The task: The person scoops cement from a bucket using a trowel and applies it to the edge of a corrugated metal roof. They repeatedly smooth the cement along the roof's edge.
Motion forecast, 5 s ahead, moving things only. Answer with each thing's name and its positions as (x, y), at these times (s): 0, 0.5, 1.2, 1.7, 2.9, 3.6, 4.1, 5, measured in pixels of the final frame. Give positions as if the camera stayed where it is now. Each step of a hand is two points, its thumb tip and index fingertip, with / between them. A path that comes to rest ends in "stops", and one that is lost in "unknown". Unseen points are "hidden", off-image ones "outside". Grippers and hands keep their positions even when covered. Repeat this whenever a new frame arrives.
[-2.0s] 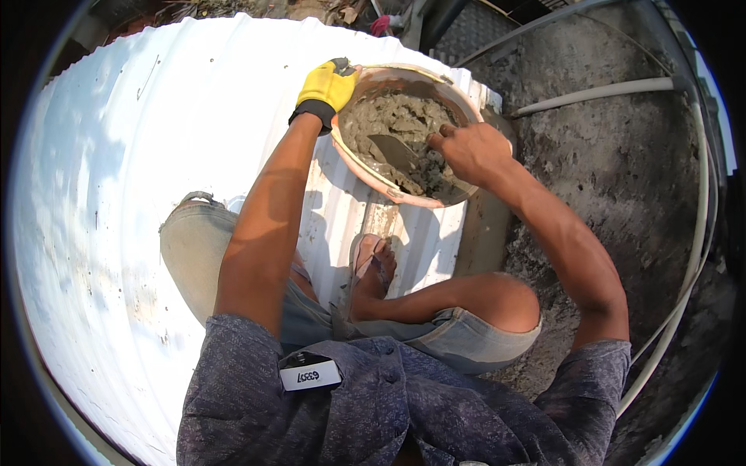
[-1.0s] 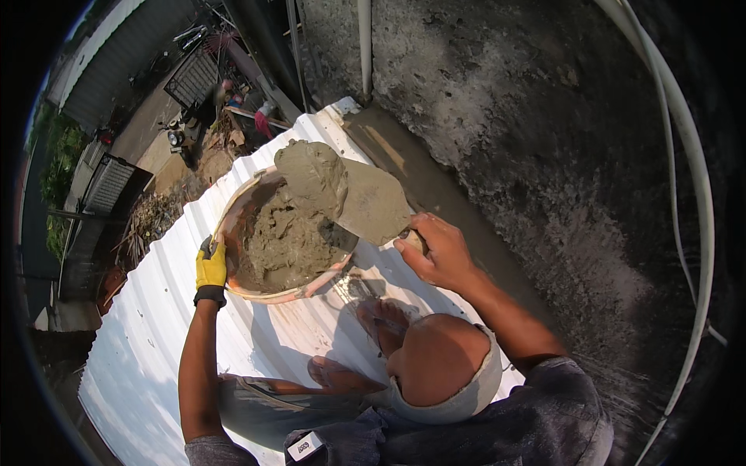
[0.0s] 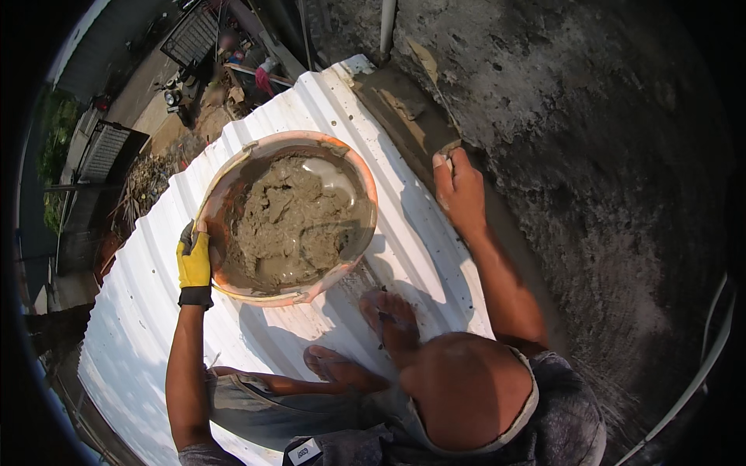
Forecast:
metal trowel with wooden handle: (443, 107) (447, 147) (428, 158) (457, 202) (452, 182) (420, 123) (446, 175) (433, 134)
right hand: (437, 159)/(444, 161) (452, 175)/(452, 189) (421, 163)/(411, 172) (455, 208)/(440, 215) (455, 214)/(459, 221) (429, 144)/(434, 152) (450, 195)/(457, 205) (436, 146)/(444, 160)

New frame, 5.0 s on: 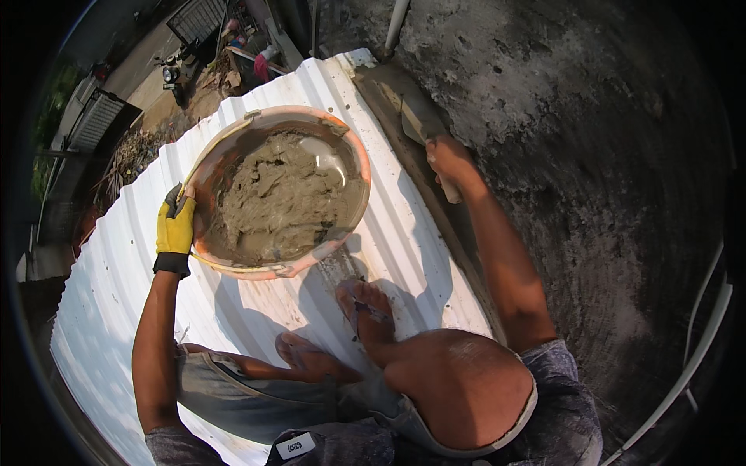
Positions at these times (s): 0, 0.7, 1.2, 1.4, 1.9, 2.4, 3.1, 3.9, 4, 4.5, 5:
metal trowel with wooden handle: (425, 130) (451, 187) (407, 113) (410, 125) (466, 205) (410, 120) (452, 190) (409, 113) (403, 115) (427, 145) (442, 151)
right hand: (428, 143)/(434, 157) (461, 203)/(466, 212) (420, 126)/(425, 132) (422, 141)/(426, 145) (473, 231)/(478, 238) (422, 143)/(424, 146) (458, 214)/(461, 216) (423, 118)/(430, 134) (419, 120)/(427, 136) (440, 162)/(448, 170) (455, 172)/(460, 182)

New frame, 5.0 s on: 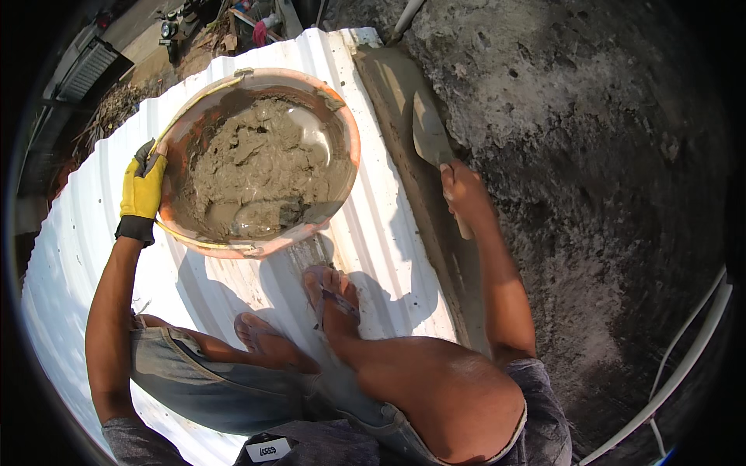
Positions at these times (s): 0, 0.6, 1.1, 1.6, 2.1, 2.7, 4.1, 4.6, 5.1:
metal trowel with wooden handle: (436, 146) (395, 102) (413, 128) (455, 208) (421, 118) (429, 154) (391, 93) (423, 187) (447, 239)
right hand: (446, 169)/(448, 181) (403, 110)/(411, 129) (427, 147)/(434, 157) (466, 226)/(472, 228) (432, 132)/(436, 146) (441, 178)/(449, 186) (376, 104)/(366, 114) (408, 194)/(400, 199) (437, 258)/(428, 262)

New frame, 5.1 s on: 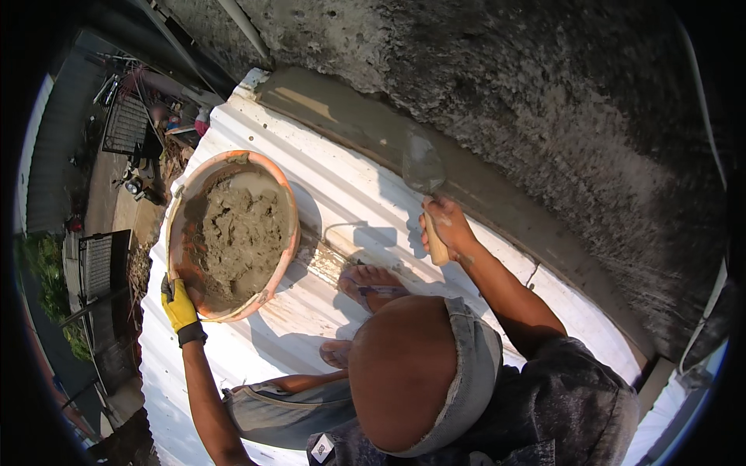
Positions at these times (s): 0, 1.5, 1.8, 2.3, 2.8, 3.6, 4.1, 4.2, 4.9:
metal trowel with wooden handle: (424, 177) (238, 264) (223, 251) (255, 241) (412, 186) (461, 187) (499, 207) (508, 212) (453, 188)
left hand: (174, 275)/(173, 272) (181, 273)/(175, 270) (180, 272)/(174, 269) (181, 276)/(175, 272) (165, 274)/(169, 275) (167, 261)/(166, 261) (166, 263)/(162, 260) (167, 263)/(163, 259) (168, 266)/(166, 265)
right hand: (427, 200)/(426, 208) (241, 223)/(235, 220) (230, 205)/(223, 205) (259, 219)/(243, 214) (455, 237)/(454, 216) (478, 211)/(484, 209) (517, 230)/(519, 226) (527, 235)/(528, 233) (476, 218)/(483, 217)

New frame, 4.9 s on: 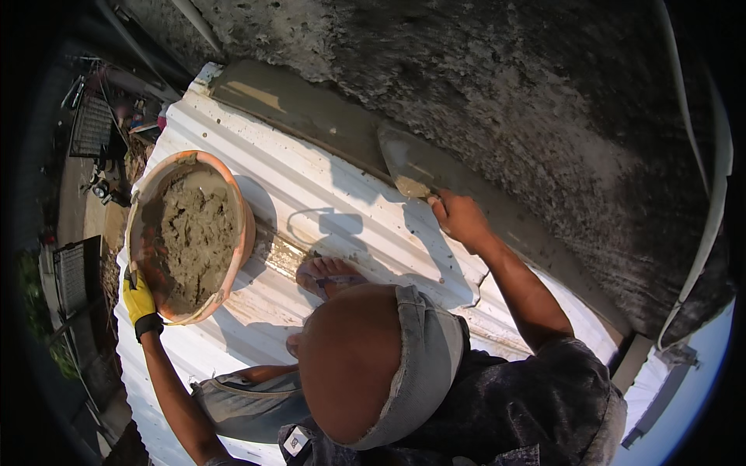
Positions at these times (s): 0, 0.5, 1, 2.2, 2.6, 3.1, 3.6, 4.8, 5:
metal trowel with wooden handle: (410, 172) (410, 160) (391, 171) (471, 203) (467, 224) (324, 121) (411, 168) (353, 139) (352, 137)
right hand: (434, 202)/(442, 201) (431, 179)/(438, 186) (416, 187)/(424, 201) (486, 220)/(490, 219) (476, 256)/(482, 258) (343, 147)/(355, 144) (425, 195)/(435, 195) (383, 153)/(393, 147) (378, 150)/(392, 145)

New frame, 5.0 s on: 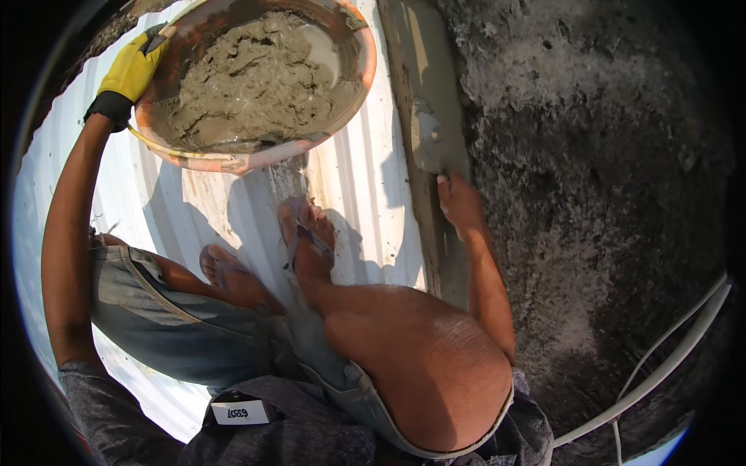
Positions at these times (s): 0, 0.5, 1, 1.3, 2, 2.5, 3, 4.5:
metal trowel with wooden handle: (434, 149) (458, 240) (441, 143) (447, 181) (261, 41) (213, 119) (346, 93) (447, 230)
left hand: (163, 42)/(166, 26) (160, 44)/(167, 27) (163, 39)/(162, 30) (155, 43)/(153, 34) (160, 53)/(155, 76) (155, 76)/(152, 87) (137, 67)/(142, 85) (129, 46)/(139, 28)
right hand: (442, 180)/(450, 185) (457, 266)/(461, 263) (446, 175)/(452, 181) (451, 210)/(457, 217) outside (274, 76)/(270, 66) (415, 138)/(406, 115) (459, 266)/(467, 262)

